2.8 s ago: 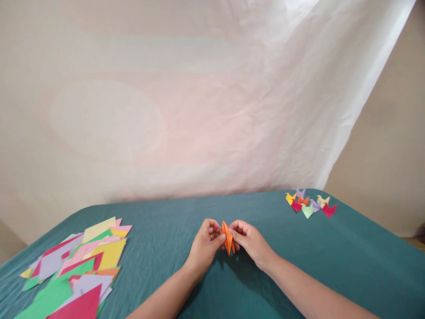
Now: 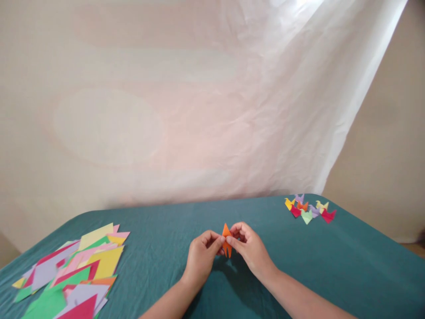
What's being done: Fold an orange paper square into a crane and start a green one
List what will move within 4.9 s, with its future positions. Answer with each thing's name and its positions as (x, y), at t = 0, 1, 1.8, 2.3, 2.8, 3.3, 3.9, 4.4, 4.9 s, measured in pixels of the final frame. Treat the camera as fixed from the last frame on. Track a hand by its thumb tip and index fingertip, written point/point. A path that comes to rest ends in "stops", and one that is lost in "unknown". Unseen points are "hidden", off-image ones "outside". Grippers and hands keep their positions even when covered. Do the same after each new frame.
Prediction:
left hand: (224, 237)/(224, 245) (227, 247)/(229, 253) (222, 236)/(222, 241) (225, 239)/(224, 243) (220, 241)/(223, 243) (219, 242)/(225, 242) (221, 239)/(222, 241) (224, 237)/(225, 241) (225, 238)/(225, 242)
right hand: (228, 237)/(232, 235) (228, 237)/(226, 245) (225, 241)/(225, 246) (227, 239)/(227, 244) (228, 237)/(229, 234) (228, 239)/(227, 240) (228, 239)/(228, 241) (226, 245)/(229, 247) (226, 245)/(228, 247)

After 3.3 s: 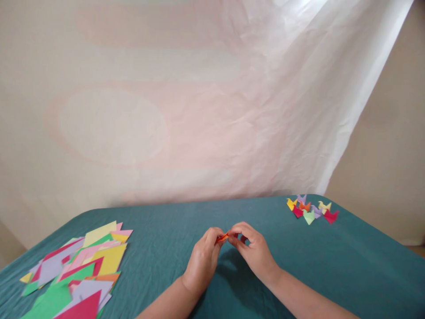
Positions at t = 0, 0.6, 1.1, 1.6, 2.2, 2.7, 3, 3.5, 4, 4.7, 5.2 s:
right hand: (230, 238)/(229, 238) (230, 237)/(229, 239) (228, 244)/(231, 246) (228, 244)/(229, 246) (227, 247)/(231, 248) (228, 242)/(229, 241) (231, 236)/(232, 238) (230, 238)/(233, 240) (229, 240)/(229, 241) (228, 240)/(230, 239) (230, 236)/(229, 238)

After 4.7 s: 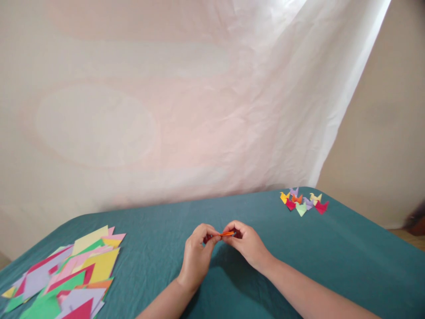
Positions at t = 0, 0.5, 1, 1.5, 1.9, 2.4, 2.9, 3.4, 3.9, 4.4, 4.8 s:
orange folded origami paper: (226, 235) (223, 239) (222, 241) (222, 242) (226, 244) (225, 248) (225, 248) (225, 249) (224, 249) (226, 245) (226, 242)

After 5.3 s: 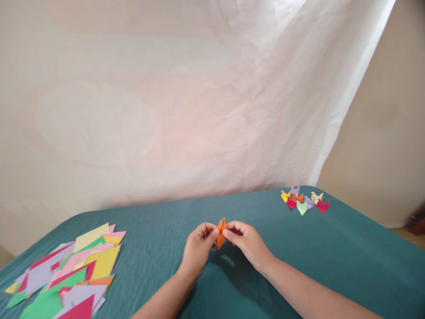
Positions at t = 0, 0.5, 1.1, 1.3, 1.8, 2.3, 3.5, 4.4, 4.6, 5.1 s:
orange folded origami paper: (221, 234) (223, 231) (221, 235) (224, 239) (224, 244) (222, 242) (221, 244) (219, 248) (218, 248) (216, 242)
left hand: (220, 229)/(220, 234) (221, 230)/(226, 231) (225, 234)/(226, 232) (226, 236)/(229, 235) (225, 236)/(229, 236) (225, 233)/(226, 238) (224, 231)/(224, 242) (226, 233)/(222, 245) (226, 233)/(222, 245) (221, 229)/(220, 237)

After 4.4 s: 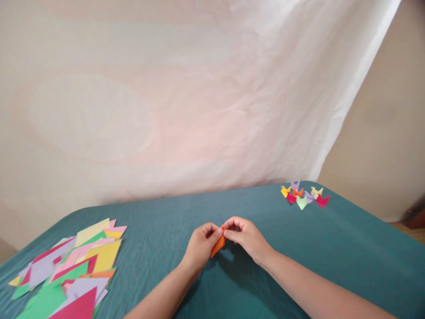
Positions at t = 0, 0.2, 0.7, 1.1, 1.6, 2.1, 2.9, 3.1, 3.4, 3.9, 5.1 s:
orange folded origami paper: (218, 243) (218, 243) (216, 237) (218, 239) (219, 239) (218, 240) (217, 236) (218, 238) (219, 238) (216, 245) (232, 277)
left hand: (225, 228)/(222, 239) (225, 228)/(222, 240) (220, 224)/(220, 232) (221, 225)/(222, 232) (223, 226)/(221, 232) (223, 226)/(223, 231) (219, 224)/(220, 227) (222, 225)/(223, 228) (222, 227)/(221, 231) (209, 219)/(211, 226) (230, 276)/(226, 273)
right hand: (224, 232)/(223, 230) (225, 230)/(223, 230) (224, 227)/(223, 230) (223, 228)/(225, 235) (224, 230)/(225, 235) (224, 229)/(225, 236) (221, 233)/(221, 241) (222, 232)/(223, 242) (222, 233)/(222, 242) (218, 239)/(219, 247) (235, 277)/(238, 287)

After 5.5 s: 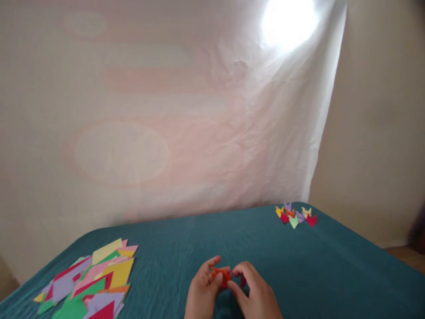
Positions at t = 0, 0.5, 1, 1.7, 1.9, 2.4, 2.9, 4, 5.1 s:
orange folded origami paper: (222, 277) (225, 277) (227, 287) (228, 293) (228, 293) (227, 296) (230, 300) (228, 303) (230, 304)
left hand: (226, 272)/(224, 261) (224, 274)/(227, 278) (230, 282)/(229, 285) (227, 281)/(228, 293) (227, 280)/(228, 293) (230, 281)/(230, 287) (232, 284)/(234, 290) (233, 284)/(233, 294) (233, 287)/(235, 298)
right hand: (231, 283)/(231, 282) (230, 284)/(234, 300) (234, 284)/(233, 284) (234, 283)/(233, 285) (234, 286)/(233, 289) stops

